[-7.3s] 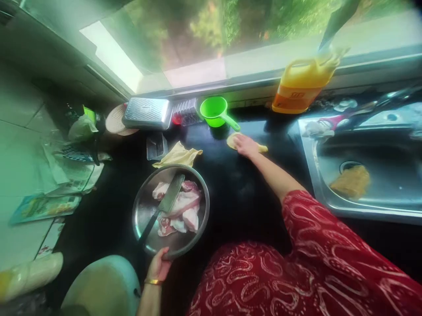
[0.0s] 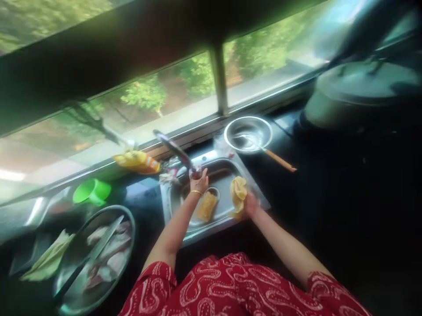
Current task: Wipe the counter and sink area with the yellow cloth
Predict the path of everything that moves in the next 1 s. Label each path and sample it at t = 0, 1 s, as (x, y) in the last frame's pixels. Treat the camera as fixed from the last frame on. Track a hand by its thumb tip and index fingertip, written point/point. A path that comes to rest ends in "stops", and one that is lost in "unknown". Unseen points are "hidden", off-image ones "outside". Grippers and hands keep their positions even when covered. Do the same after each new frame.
yellow wiping cloth: (238, 192) (206, 186)
left hand: (206, 176)/(207, 168) (205, 178)/(206, 177)
right hand: (240, 186)/(233, 184) (208, 180)/(207, 182)

